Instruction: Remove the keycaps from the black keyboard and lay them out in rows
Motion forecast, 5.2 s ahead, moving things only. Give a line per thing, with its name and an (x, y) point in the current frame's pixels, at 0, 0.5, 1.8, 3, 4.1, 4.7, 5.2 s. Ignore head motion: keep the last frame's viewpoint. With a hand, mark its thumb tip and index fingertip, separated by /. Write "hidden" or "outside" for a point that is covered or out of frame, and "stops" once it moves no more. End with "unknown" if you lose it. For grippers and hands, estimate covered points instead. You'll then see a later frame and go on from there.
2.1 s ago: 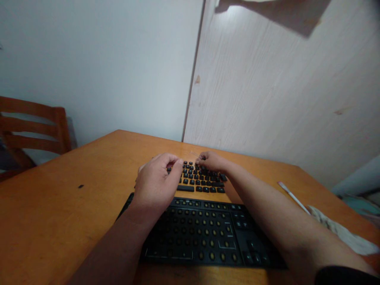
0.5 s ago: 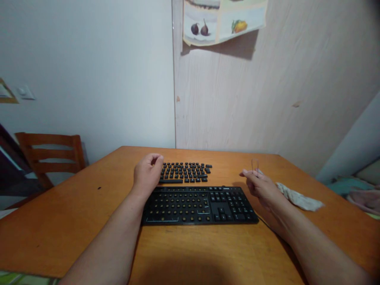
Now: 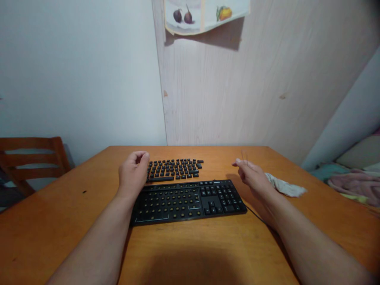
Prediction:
wire keycap puller with black handle: (246, 163) hidden (239, 166) (236, 168) (245, 159) (216, 155) (210, 168)
left hand: (148, 155)/(148, 156) (181, 175)/(179, 171) (198, 226)/(196, 184) (201, 225)/(198, 185) (203, 221)/(197, 182) (202, 222)/(198, 187) (202, 223)/(198, 187)

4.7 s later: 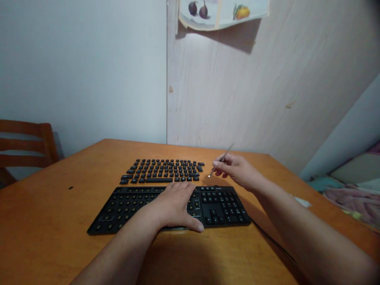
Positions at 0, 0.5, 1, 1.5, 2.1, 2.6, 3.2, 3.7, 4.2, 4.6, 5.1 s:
wire keycap puller with black handle: (221, 160) (213, 172) (211, 175) (210, 177) (208, 178) (208, 179) (211, 179) (214, 177) (209, 180) stops
right hand: (214, 164)/(215, 167) (207, 173)/(207, 178) (205, 177)/(208, 183) (204, 179)/(206, 185) (203, 180)/(204, 185) (202, 181)/(203, 185) (201, 180)/(206, 186) (205, 178)/(208, 186) (203, 182)/(203, 185) stops

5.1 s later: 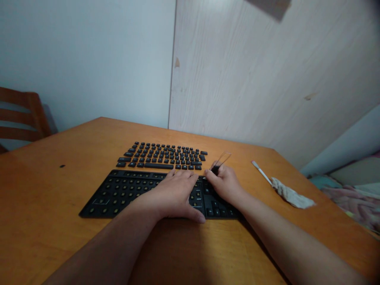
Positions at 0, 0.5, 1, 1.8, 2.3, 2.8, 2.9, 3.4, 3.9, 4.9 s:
wire keycap puller with black handle: (215, 169) (221, 164) (238, 155) (229, 158) (229, 157) (231, 157) (233, 157) (237, 153) (230, 146) (220, 144)
small black keycap: (204, 179) (208, 174) (225, 164) (218, 166) (218, 166) (220, 166) (221, 164) (225, 161) (221, 154) (211, 151)
right hand: (207, 171)/(207, 174) (211, 166)/(214, 171) (228, 156)/(230, 162) (220, 160)/(223, 164) (220, 159)/(223, 164) (222, 159)/(224, 164) (223, 158)/(225, 163) (228, 155)/(230, 159) (223, 149)/(224, 153) (213, 147)/(215, 150)

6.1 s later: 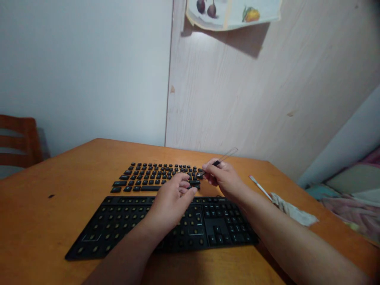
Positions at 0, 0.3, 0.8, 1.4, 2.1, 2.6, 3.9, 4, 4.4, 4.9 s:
wire keycap puller with black handle: (216, 163) (208, 172) (204, 181) (214, 167) (216, 166) stops
small black keycap: (199, 176) (191, 181) (189, 181) (203, 169) (210, 168) stops
left hand: (197, 188)/(193, 180) (197, 184)/(196, 183) (191, 183)/(186, 181) (190, 184)/(188, 180) (190, 185)/(187, 182) stops
right hand: (204, 166)/(207, 171) (195, 174)/(198, 179) (195, 178)/(192, 176) (205, 171)/(203, 170) (210, 169)/(210, 169) stops

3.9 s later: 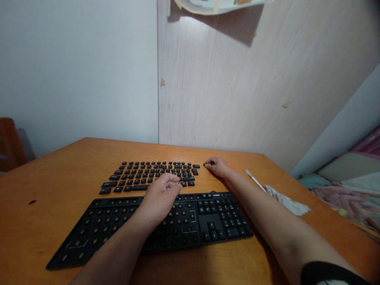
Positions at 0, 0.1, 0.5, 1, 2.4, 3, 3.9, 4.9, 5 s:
wire keycap puller with black handle: (212, 162) (212, 163) (212, 163) (212, 162) (203, 164) (203, 164) stops
small black keycap: (204, 165) (204, 165) (205, 165) (205, 165) (195, 166) (195, 166) (198, 166) stops
left hand: (184, 185)/(181, 182) (184, 185)/(181, 182) (184, 185)/(181, 182) (184, 185)/(181, 182) (181, 185)/(180, 180) (167, 173)/(166, 170) (153, 167)/(155, 167) (149, 166)/(152, 167) (149, 166)/(153, 167)
right hand: (206, 166)/(206, 166) (206, 166)/(206, 166) (206, 166)/(206, 165) (206, 166)/(206, 165) (197, 168)/(198, 167) (198, 168)/(199, 168) stops

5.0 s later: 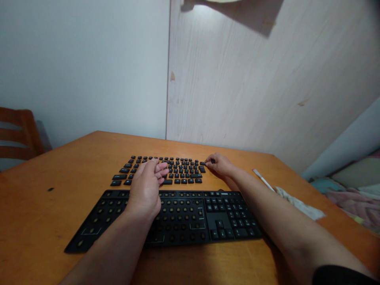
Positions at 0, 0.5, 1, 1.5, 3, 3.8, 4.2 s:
wire keycap puller with black handle: (213, 161) (212, 161) (212, 162) (206, 159) (204, 153) (203, 155) (208, 156)
left hand: (158, 160)/(161, 162) (160, 161)/(162, 161) (161, 161)/(163, 162) (161, 160)/(163, 163) (165, 162)/(165, 164) (167, 165)/(166, 165) (168, 165)/(167, 165)
right hand: (207, 165)/(207, 164) (206, 165)/(206, 164) (207, 165)/(206, 165) (203, 162)/(201, 161) (199, 157)/(201, 159) (198, 161)/(200, 162) (204, 161)/(204, 163)

